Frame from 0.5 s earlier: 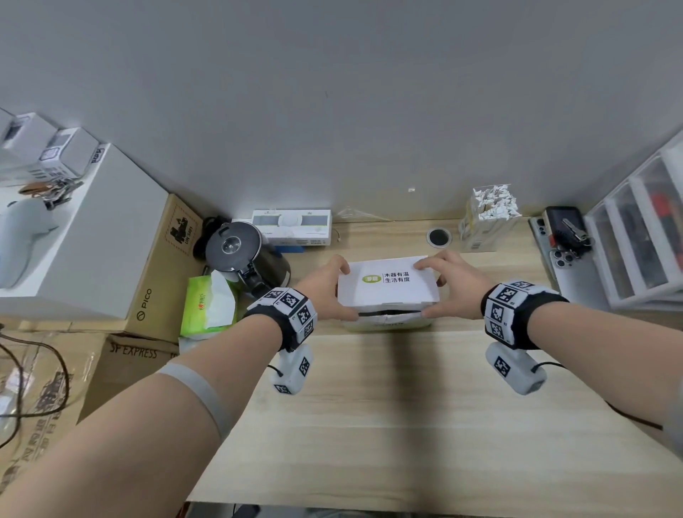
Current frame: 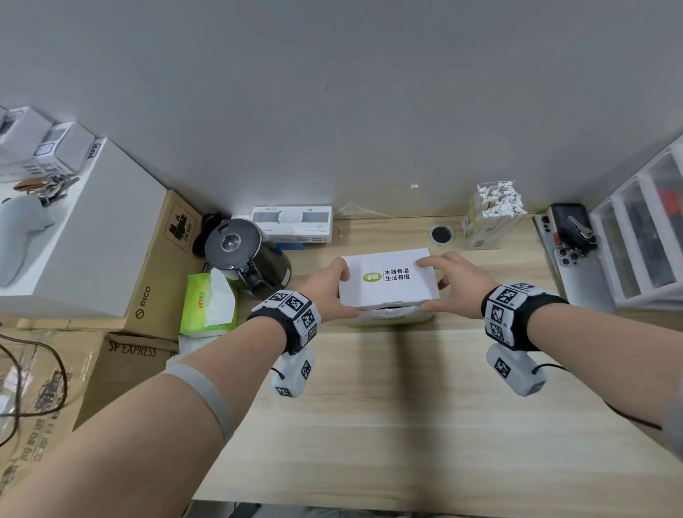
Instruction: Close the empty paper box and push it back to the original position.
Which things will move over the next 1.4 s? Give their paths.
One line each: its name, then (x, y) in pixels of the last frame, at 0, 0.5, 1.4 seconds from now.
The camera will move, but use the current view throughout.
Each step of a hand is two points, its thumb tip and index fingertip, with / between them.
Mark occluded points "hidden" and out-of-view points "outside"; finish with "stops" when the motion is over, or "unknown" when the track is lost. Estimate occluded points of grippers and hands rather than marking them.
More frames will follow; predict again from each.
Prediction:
white paper box with green logo: (388, 283) (389, 282) (392, 220)
left hand: (357, 312)/(344, 281) (359, 303)/(339, 283) (365, 233)/(350, 232)
right hand: (419, 307)/(417, 261) (414, 303)/(433, 258) (420, 247)/(435, 228)

